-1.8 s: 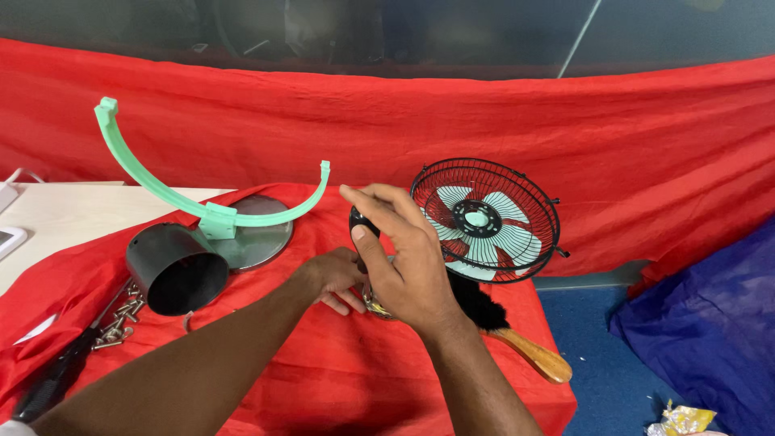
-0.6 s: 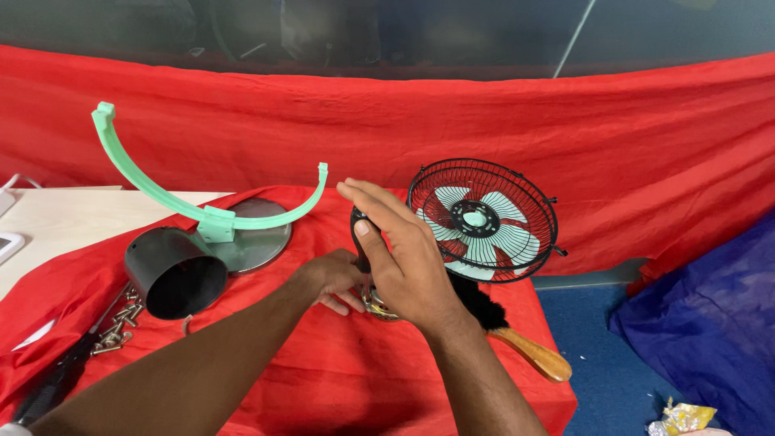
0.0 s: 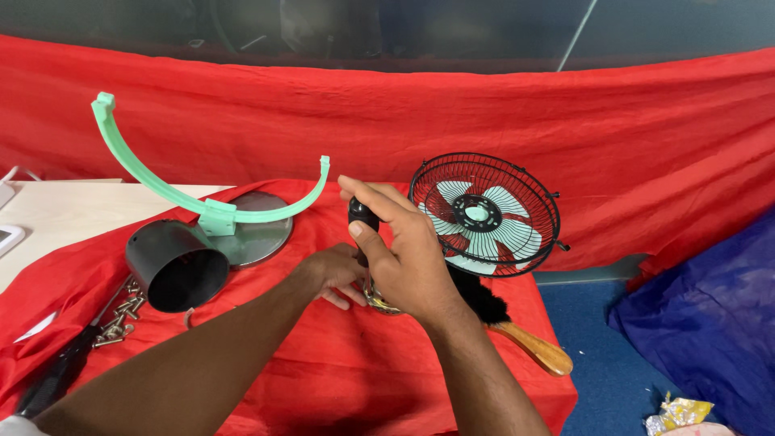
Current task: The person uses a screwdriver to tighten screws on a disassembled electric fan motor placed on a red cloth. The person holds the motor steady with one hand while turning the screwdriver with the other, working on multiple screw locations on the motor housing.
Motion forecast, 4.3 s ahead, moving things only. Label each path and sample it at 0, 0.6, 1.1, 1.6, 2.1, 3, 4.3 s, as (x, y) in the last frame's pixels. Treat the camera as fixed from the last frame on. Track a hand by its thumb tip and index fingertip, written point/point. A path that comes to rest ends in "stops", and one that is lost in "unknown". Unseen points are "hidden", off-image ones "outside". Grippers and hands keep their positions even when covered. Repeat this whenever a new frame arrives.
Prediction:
round metal fan motor: (379, 296) (383, 295) (375, 293) (374, 288) (375, 291) (379, 275) (374, 292)
right hand: (356, 228)/(342, 180) (358, 227)/(348, 180) (362, 226)/(348, 189) (359, 235)/(353, 193) (361, 232)/(353, 189) (345, 232)/(346, 202) (361, 231)/(359, 176)

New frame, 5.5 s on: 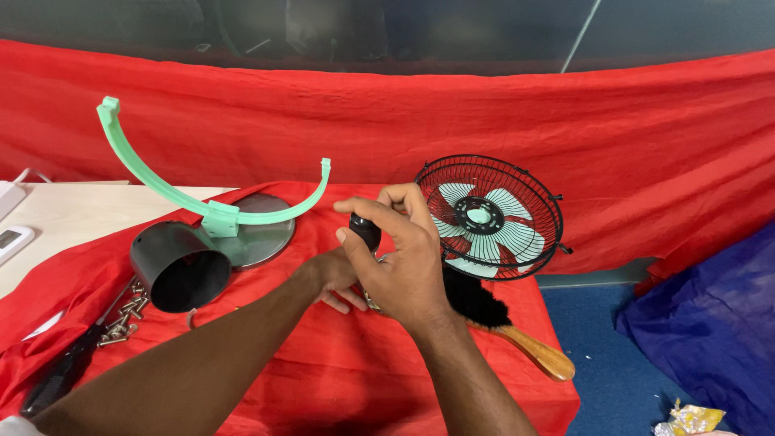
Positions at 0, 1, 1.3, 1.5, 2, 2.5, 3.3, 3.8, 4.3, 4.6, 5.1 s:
right hand: (346, 236)/(343, 206) (340, 234)/(342, 202) (355, 229)/(349, 189) (344, 235)/(347, 198) (349, 224)/(354, 193) (349, 228)/(355, 191) (357, 227)/(354, 181) (358, 222)/(357, 182) (356, 223)/(362, 183) (363, 226)/(366, 184) (359, 231)/(351, 192)

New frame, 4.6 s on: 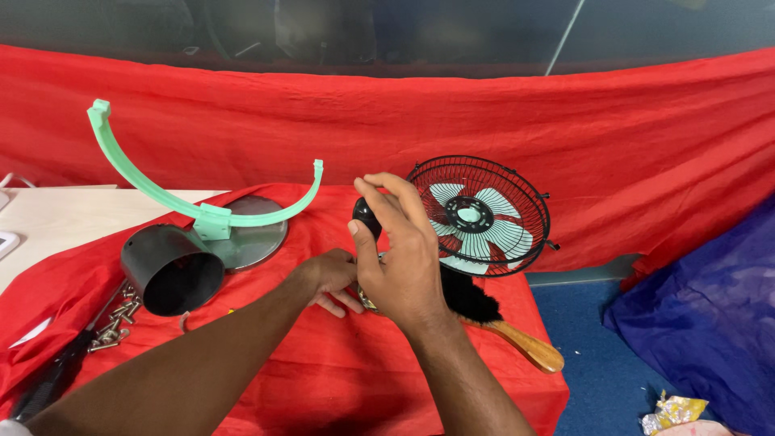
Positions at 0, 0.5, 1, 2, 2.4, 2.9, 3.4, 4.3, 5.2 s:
black-handled screwdriver: (366, 222) (363, 228) (357, 227) (364, 234) (380, 227) (388, 233) (366, 235) (374, 231) (354, 238)
round metal fan motor: (368, 293) (381, 293) (381, 293) (382, 291) (373, 281) (373, 277) (378, 284) (380, 285) (370, 290)
left hand: (376, 269)/(371, 281) (376, 268)/(371, 277) (374, 268)/(375, 279) (372, 265)/(373, 270) (371, 263)/(378, 275) (371, 264)/(373, 277) (371, 267)/(374, 277) (376, 269)/(369, 278) (371, 268)/(368, 266)
right hand: (356, 226)/(358, 185) (352, 231)/(343, 193) (350, 236)/(337, 187) (357, 247)/(337, 208) (363, 233)/(373, 196) (362, 239)/(381, 191) (350, 250)/(334, 181) (363, 242)/(341, 189) (347, 250)/(323, 198)

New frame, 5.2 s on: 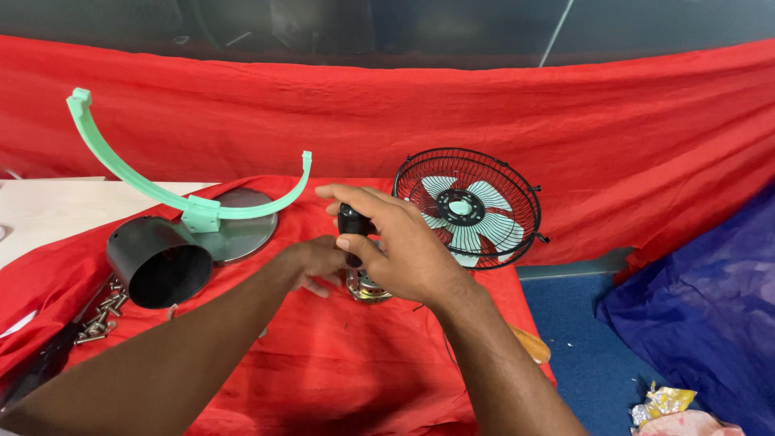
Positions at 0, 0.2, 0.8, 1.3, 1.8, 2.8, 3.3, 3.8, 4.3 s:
black-handled screwdriver: (352, 229) (350, 233) (382, 226) (363, 233) (378, 231) (345, 249) (365, 239) (374, 234) (373, 228)
left hand: (369, 260)/(365, 258) (377, 253)/(382, 249) (366, 249)/(375, 247) (386, 262)/(390, 250) (381, 267)/(387, 253) (385, 274)/(393, 259) (399, 262)/(399, 256) (396, 263)/(401, 256) (384, 270)/(390, 256)
right hand: (346, 241)/(322, 189) (340, 249)/(322, 207) (353, 230)/(371, 193) (350, 245)/(339, 204) (356, 234)/(368, 200) (341, 270)/(317, 237) (340, 245)/(354, 204) (359, 243)/(352, 211) (356, 235)/(354, 187)

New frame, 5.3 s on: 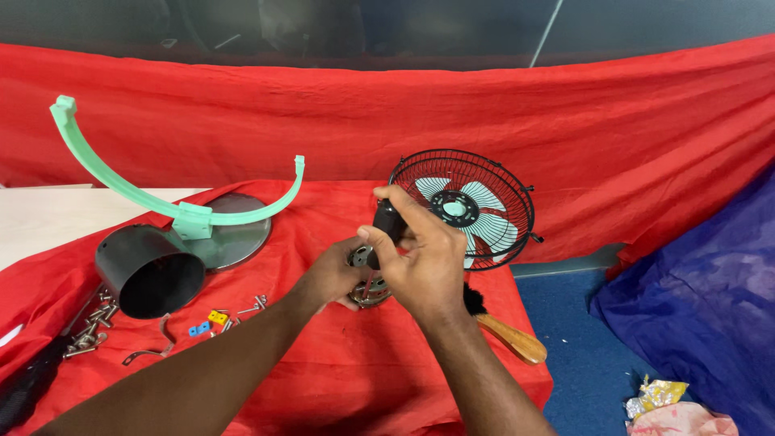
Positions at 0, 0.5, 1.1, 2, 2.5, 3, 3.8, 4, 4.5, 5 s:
black-handled screwdriver: (386, 226) (354, 263) (371, 231) (361, 242) (375, 240) (362, 249) (355, 249) (352, 252) (361, 232) (354, 239)
round metal fan motor: (368, 277) (363, 292) (369, 284) (371, 278) (369, 285) stops
left hand: (376, 270)/(380, 245) (375, 267)/(383, 266) (384, 269)/(386, 248) (385, 273)/(386, 268) (378, 272)/(383, 258) (380, 266)/(387, 260) stops
right hand: (362, 225)/(381, 185) (349, 268)/(319, 237) (364, 245)/(357, 190) (340, 255)/(350, 212) (349, 249)/(359, 208) (355, 266)/(334, 223) (349, 272)/(326, 229) (352, 290)/(321, 257) (337, 242)/(347, 190) (337, 256)/(326, 215)

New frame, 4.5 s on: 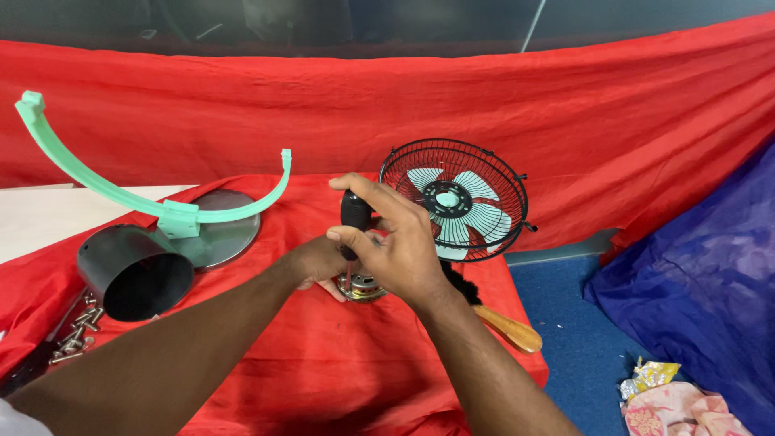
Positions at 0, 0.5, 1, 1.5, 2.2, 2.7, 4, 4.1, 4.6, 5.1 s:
black-handled screwdriver: (354, 222) (346, 229) (365, 230) (397, 262) (409, 267) (418, 265) (436, 271) (434, 273) (436, 270) (441, 269)
left hand: (374, 265)/(384, 244) (378, 270)/(383, 247) (372, 263)/(370, 261) (368, 259)/(337, 249) (295, 288)/(292, 272) (264, 287)/(252, 275) (321, 280)/(321, 271) (319, 292)/(325, 271) (308, 311)/(298, 306) (246, 287)/(248, 284)
right hand: (329, 232)/(338, 179) (329, 247)/(317, 205) (338, 230)/(359, 192) (370, 261)/(389, 231) (390, 270)/(401, 242) (397, 266)/(412, 239) (416, 273)/(429, 246) (414, 274)/(427, 249) (417, 271)/(429, 247) (418, 271)/(433, 245)

